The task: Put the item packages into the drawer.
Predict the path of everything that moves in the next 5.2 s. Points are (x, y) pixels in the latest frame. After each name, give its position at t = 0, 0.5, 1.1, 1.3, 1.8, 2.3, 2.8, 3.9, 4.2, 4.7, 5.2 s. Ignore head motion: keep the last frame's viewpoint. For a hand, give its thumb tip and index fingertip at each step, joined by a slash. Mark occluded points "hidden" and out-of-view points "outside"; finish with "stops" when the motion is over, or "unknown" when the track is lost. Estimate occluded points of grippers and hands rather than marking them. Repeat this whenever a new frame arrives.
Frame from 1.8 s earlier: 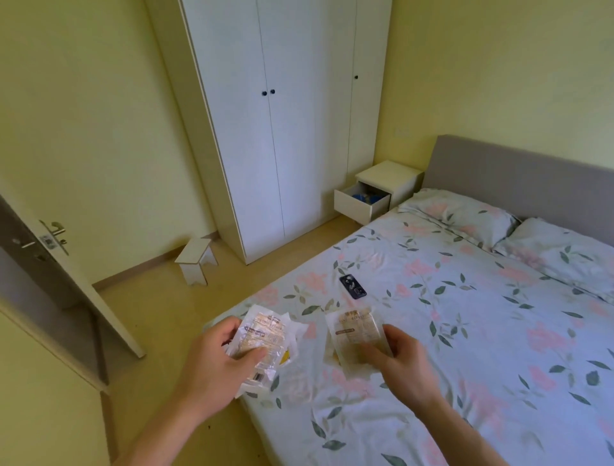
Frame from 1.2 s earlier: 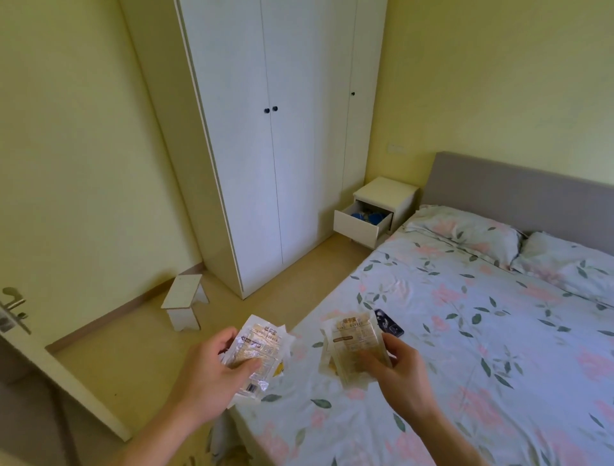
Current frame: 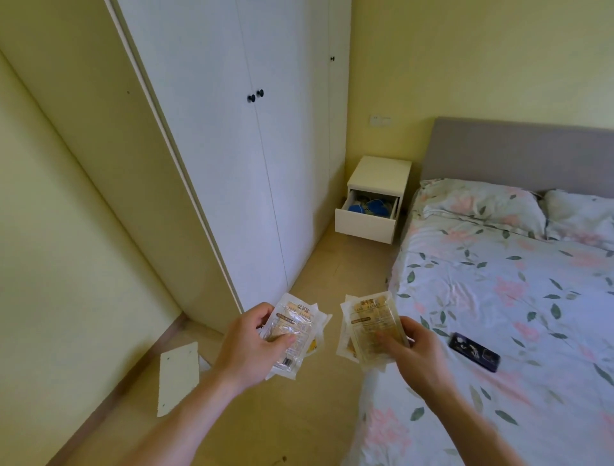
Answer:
bunch of white and yellow sachets: (295, 333) (260, 274) (284, 231) (291, 215) (318, 176) (351, 153) (352, 149) (353, 189) (355, 189) (356, 190) (364, 185)
bunch of beige printed sachets: (371, 330) (302, 278) (325, 226) (330, 208) (349, 160) (388, 138) (396, 136) (375, 195) (375, 194) (376, 197) (375, 173)
left hand: (293, 338)/(288, 327) (258, 278)/(254, 269) (282, 233)/(278, 225) (289, 218)/(286, 209) (318, 177)/(317, 171) (351, 154)/(350, 149) (353, 149)/(352, 147) (352, 190)/(352, 189) (354, 190)/(354, 188) (356, 191)/(356, 189) (363, 185)/(364, 184)
right hand: (381, 331)/(378, 322) (332, 297)/(331, 291) (349, 248)/(348, 241) (351, 231)/(349, 225) (367, 185)/(365, 181) (399, 164)/(398, 162) (403, 159)/(402, 158) (382, 214)/(381, 217) (384, 215)/(381, 217) (379, 218)/(379, 221) (375, 195)/(374, 195)

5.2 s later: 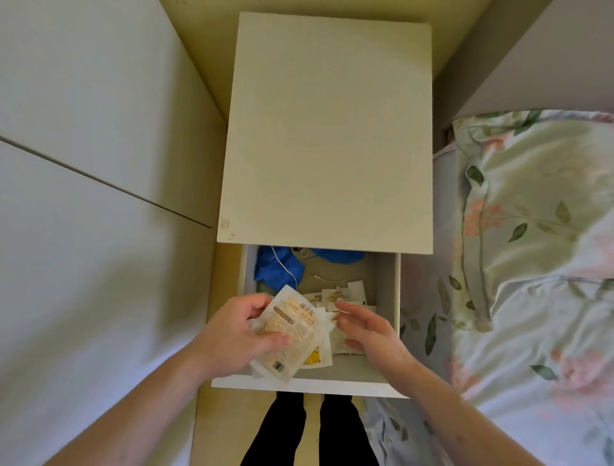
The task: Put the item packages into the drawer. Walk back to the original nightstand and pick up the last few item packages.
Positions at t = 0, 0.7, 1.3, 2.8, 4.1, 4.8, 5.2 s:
bunch of white and yellow sachets: (291, 332) (273, 329) (299, 332) (275, 316) (273, 440) hidden hidden
single yellow patterned sachet: (317, 352) (366, 314) (357, 330) (357, 330) (357, 330) hidden hidden
left hand: (291, 339)/(293, 317) (274, 329)/(269, 311) (298, 330)/(298, 318) (256, 314)/(266, 302) (249, 461)/(273, 409) unknown
right hand: (342, 320)/(335, 304) (377, 321)/(378, 312) (347, 351)/(338, 322) (315, 306)/(308, 299) outside/(420, 405) unknown

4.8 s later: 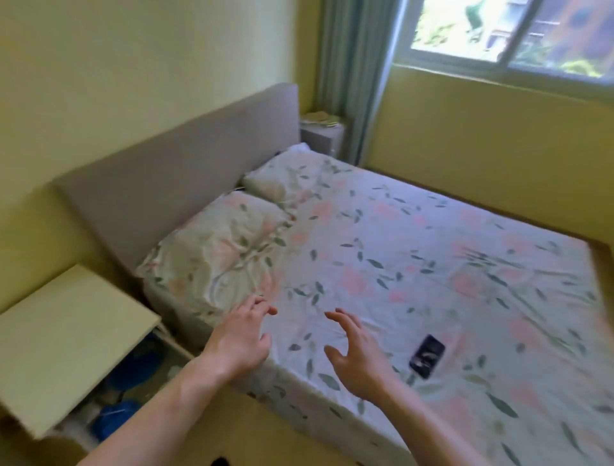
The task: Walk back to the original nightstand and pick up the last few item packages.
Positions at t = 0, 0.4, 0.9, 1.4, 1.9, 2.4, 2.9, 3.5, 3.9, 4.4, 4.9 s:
left hand: (270, 328)/(277, 307) (527, 379)/(523, 345) outside outside outside outside outside outside outside outside (586, 91)/(577, 86)
right hand: (326, 342)/(326, 308) outside/(613, 372) outside outside outside outside outside outside outside outside (586, 80)/(578, 71)

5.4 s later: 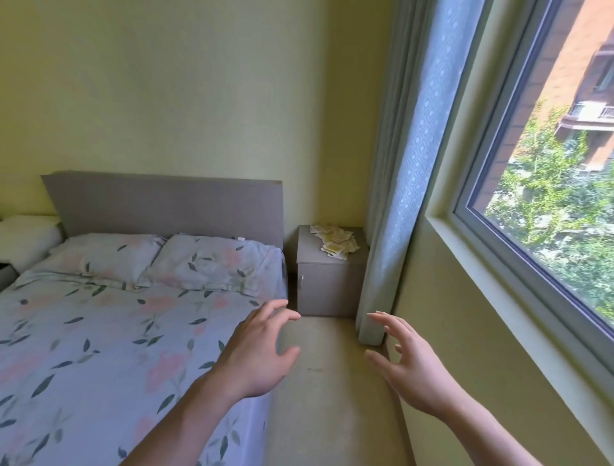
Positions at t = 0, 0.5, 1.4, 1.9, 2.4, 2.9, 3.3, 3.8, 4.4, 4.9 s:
bunch of yellow patterned sachets: hidden (332, 248) (332, 248) (332, 248) (333, 248) (326, 246) (329, 251) (323, 247) (315, 250) (334, 253)
bunch of white printed sachets: hidden hidden (346, 248) (346, 248) (346, 248) (346, 248) (345, 249) (347, 236) (332, 251) (350, 236)
left hand: (298, 342)/(301, 313) (303, 252)/(302, 240) (322, 213)/(322, 211) (320, 220)/(318, 222) (331, 242)/(324, 243) (320, 240)/(317, 242) (324, 247)/(322, 246) (317, 244)/(314, 240) (309, 245)/(310, 243) (329, 245)/(327, 245)
right hand: (367, 353)/(367, 317) (349, 250)/(347, 233) (346, 212)/(347, 207) (347, 219)/(348, 218) (350, 234)/(350, 232) (350, 240)/(350, 240) (346, 245)/(350, 245) (352, 232)/(351, 233) (333, 245)/(336, 250) (352, 233)/(353, 232)

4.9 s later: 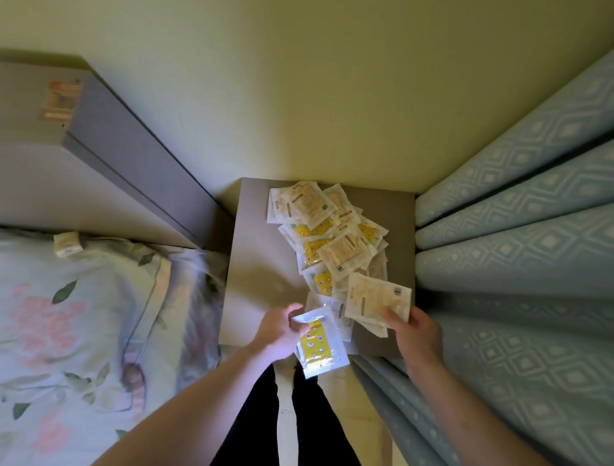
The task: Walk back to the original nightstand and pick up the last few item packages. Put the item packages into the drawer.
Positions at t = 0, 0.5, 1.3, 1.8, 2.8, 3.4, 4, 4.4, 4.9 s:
bunch of yellow patterned sachets: (319, 342) (330, 335) outside outside hidden hidden hidden hidden hidden
bunch of white printed sachets: (377, 301) (390, 326) (302, 399) outside hidden hidden hidden hidden hidden
left hand: (307, 324)/(305, 307) (313, 314)/(317, 303) outside outside unknown
right hand: (383, 310)/(387, 304) (403, 331)/(401, 325) (320, 406)/(315, 415) outside unknown

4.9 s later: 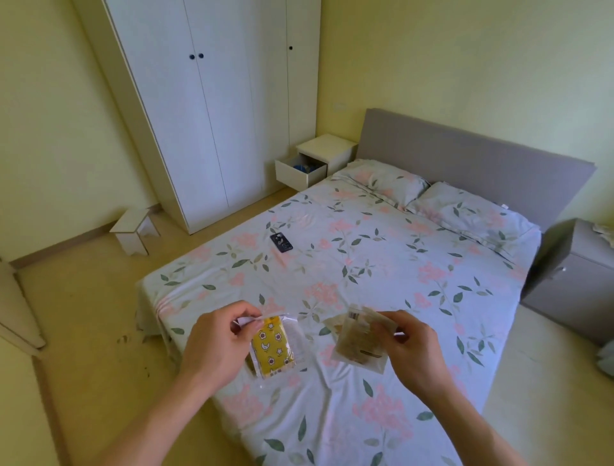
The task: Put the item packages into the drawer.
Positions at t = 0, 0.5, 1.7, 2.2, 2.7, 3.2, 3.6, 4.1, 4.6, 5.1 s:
bunch of yellow patterned sachets: (274, 346) (197, 248) (80, 159) (79, 138) (107, 125) (169, 116) (202, 113) (238, 111) (272, 112) (284, 124)
bunch of white printed sachets: (362, 339) (264, 241) (124, 162) (113, 137) (125, 126) (183, 121) (218, 115) (254, 111) (290, 112) (305, 129)
left hand: (261, 321)/(261, 323) (187, 232)/(186, 234) (78, 150)/(75, 150) (77, 131)/(75, 130) (110, 119)/(107, 118) (173, 110)/(171, 110) (204, 108)/(203, 108) (241, 107)/(240, 107) (274, 109)/(273, 109) (286, 121)/(285, 121)
right hand: (379, 324)/(367, 323) (278, 233)/(266, 228) (134, 155)/(127, 154) (122, 132)/(115, 130) (133, 123)/(128, 119) (189, 119)/(186, 116) (224, 112)/(221, 110) (259, 109)/(258, 108) (295, 111)/(292, 109) (309, 128)/(306, 128)

